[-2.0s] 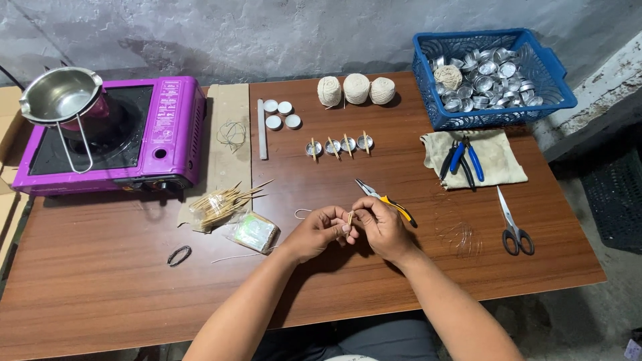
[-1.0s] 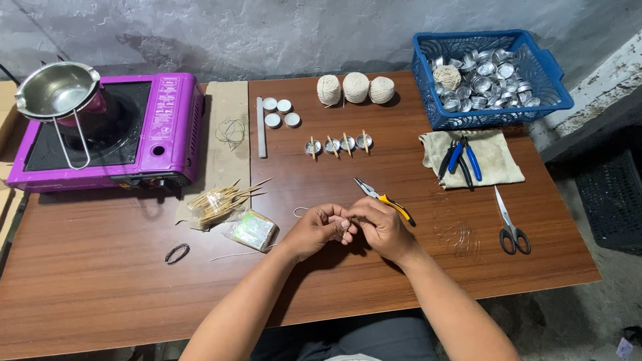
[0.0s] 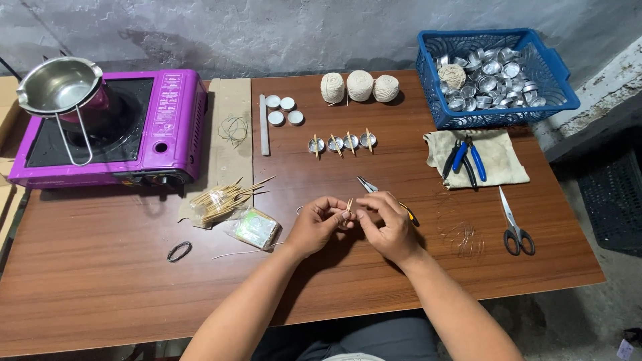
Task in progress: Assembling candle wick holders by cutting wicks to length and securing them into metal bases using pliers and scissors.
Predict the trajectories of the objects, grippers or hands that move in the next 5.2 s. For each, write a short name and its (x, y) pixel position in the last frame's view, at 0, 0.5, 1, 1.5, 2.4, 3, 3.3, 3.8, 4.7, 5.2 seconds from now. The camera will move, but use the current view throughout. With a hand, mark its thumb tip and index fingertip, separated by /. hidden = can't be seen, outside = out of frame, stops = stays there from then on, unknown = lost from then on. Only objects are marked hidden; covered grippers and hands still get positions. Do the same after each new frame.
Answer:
loose coil of thin wire: (462, 237) (462, 237) (462, 237) (462, 237) (462, 237) (462, 237) (462, 237) (462, 237) (462, 232) (459, 224)
right hand: (360, 211)/(357, 202) (354, 212)/(350, 211) (356, 217)/(353, 217) (359, 212)/(350, 210) (357, 207)/(354, 208) (460, 187)/(454, 174) (459, 182)/(456, 170) (431, 199)/(432, 188) (444, 205)/(453, 208) (452, 197)/(445, 189)

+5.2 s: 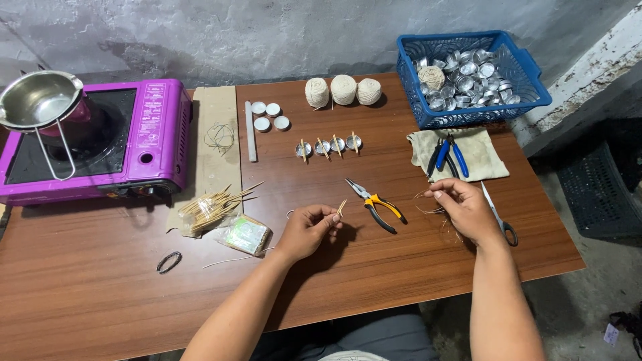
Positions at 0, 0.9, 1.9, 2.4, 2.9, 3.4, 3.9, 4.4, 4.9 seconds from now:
short wooden sticks with white wick: (340, 210) (341, 210) (341, 211) (341, 215) (337, 213) (328, 205) (309, 191) (294, 186) (310, 192)
loose coil of thin wire: (443, 219) (438, 221) (433, 227) (427, 240) (393, 267) (388, 270) (395, 281) (414, 265) (443, 242)
left hand: (339, 217)/(342, 216) (339, 217)/(342, 216) (339, 217)/(343, 216) (344, 221)/(347, 220) (340, 221)/(342, 220) (328, 212)/(332, 212) (312, 200)/(315, 199) (299, 194)/(302, 192) (312, 202)/(315, 202)
right hand: (436, 194)/(429, 186) (445, 182)/(440, 178) (429, 185)/(428, 187) (400, 213)/(398, 203) (361, 231)/(357, 224) (361, 230)/(356, 220) (366, 231)/(360, 219) (414, 198)/(411, 183) (412, 192)/(406, 185)

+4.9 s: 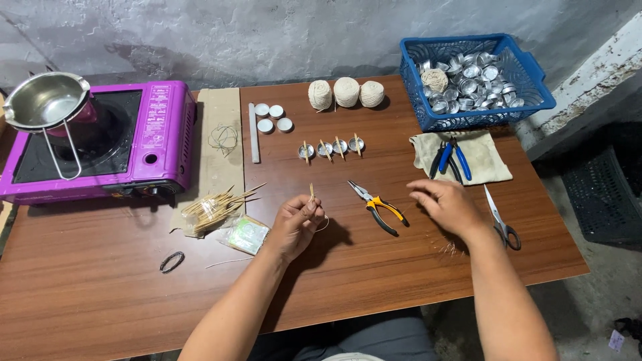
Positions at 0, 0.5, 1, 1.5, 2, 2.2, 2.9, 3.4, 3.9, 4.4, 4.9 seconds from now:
short wooden sticks with white wick: (312, 194) (316, 198) (327, 207) (327, 207) (327, 202) (328, 202) (341, 212) stops
loose coil of thin wire: (445, 245) (451, 233) (450, 225) (454, 229) (451, 230) (451, 229) (450, 228) (448, 230) stops
left hand: (314, 203)/(317, 203) (319, 206)/(321, 206) (331, 216)/(331, 217) (331, 215)/(332, 214) (329, 209)/(331, 208) (327, 206)/(331, 206) (342, 216)/(346, 216) (336, 213)/(340, 206) (333, 211)/(337, 205) stops
right hand: (414, 194)/(409, 187) (351, 216)/(341, 206) (337, 212)/(329, 208) (339, 211)/(332, 214) (346, 213)/(343, 213) (355, 204)/(352, 207) (348, 210)/(343, 211) (349, 216)/(344, 213) (328, 234)/(331, 212) (326, 237)/(331, 218) (332, 225)/(332, 216)

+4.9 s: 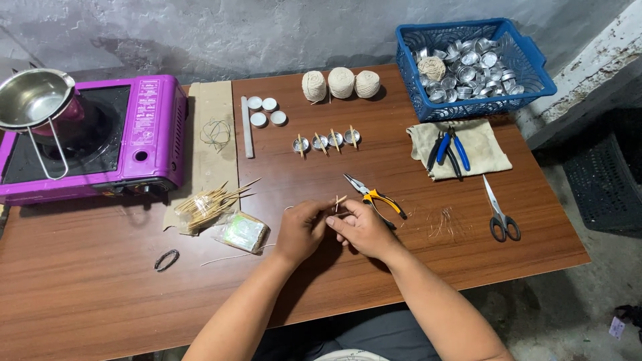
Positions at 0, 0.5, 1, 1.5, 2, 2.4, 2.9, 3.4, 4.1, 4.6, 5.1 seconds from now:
loose coil of thin wire: (443, 224) (452, 241) (463, 249) stops
left hand: (327, 211)/(335, 205) (329, 204)/(332, 199) (331, 206)/(334, 200) (334, 209)/(335, 206) (336, 211)/(336, 208) (338, 210)/(337, 208) (340, 211)/(339, 209) (336, 208)/(335, 205) (328, 203)/(327, 202) (326, 203)/(327, 202) (332, 204)/(333, 204)
right hand: (329, 221)/(329, 211) (328, 209)/(327, 199) (338, 209)/(336, 206) (334, 211)/(334, 209) (336, 207)/(332, 207) (334, 207)/(329, 204) (334, 210)/(332, 210) (335, 212)/(335, 211) (343, 206)/(333, 201) (333, 211)/(324, 205) (328, 210)/(327, 203)

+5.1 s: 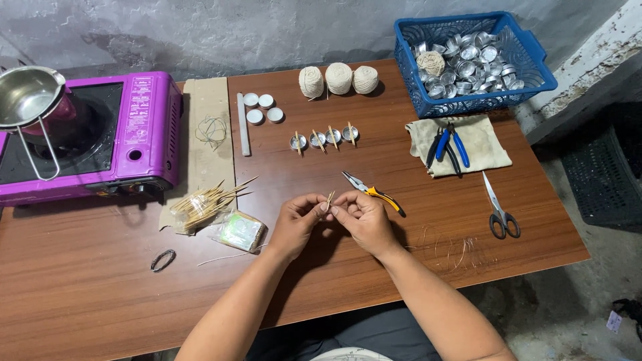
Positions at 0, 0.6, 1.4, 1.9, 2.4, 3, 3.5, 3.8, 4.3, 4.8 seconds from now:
short wooden sticks with white wick: (330, 201) (335, 205) (341, 206) (339, 205) (337, 202) (339, 211) (337, 211) (335, 215) (336, 213) (337, 208)
left hand: (329, 203)/(331, 202) (330, 208)/(334, 202) (333, 213)/(336, 208) (328, 209)/(338, 201) (329, 209)/(316, 180) (333, 218)/(324, 188) (330, 217)/(325, 192) (329, 217)/(322, 200) (333, 218)/(325, 208) (337, 216)/(336, 209)
right hand: (326, 208)/(325, 201) (331, 208)/(330, 197) (339, 206)/(340, 202) (336, 203)/(335, 199) (341, 205)/(332, 190) (335, 218)/(324, 207) (327, 220)/(321, 215) (330, 219)/(325, 218) (333, 216)/(332, 219) (337, 213)/(338, 214)

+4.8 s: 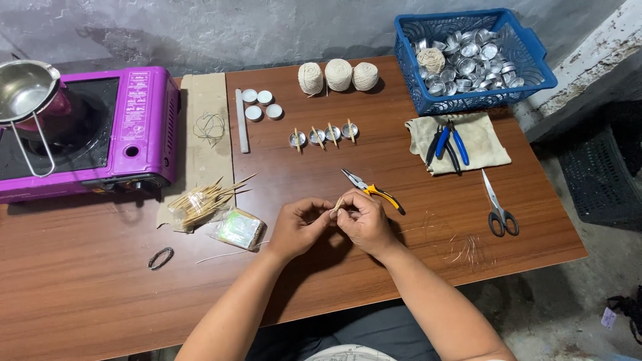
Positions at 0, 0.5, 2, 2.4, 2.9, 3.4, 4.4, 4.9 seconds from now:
short wooden sticks with white wick: (337, 206) (338, 203) (332, 200) (328, 196) (326, 197) (328, 198) stops
black-handled scissors: (499, 209) (499, 209) (499, 209) (499, 209) (499, 209) (497, 205) (510, 217) (359, 257)
left hand: (337, 214)/(337, 206) (335, 212)/(335, 205) (330, 204)/(329, 203) (329, 201)/(330, 203) (327, 200)/(327, 200) (327, 207)/(326, 205) stops
right hand: (337, 210)/(338, 212) (337, 207)/(336, 211) (337, 203)/(337, 205) (339, 199)/(337, 203) (342, 204)/(339, 193) (499, 207)/(501, 192) (476, 234)/(487, 200) (355, 278)/(348, 265)

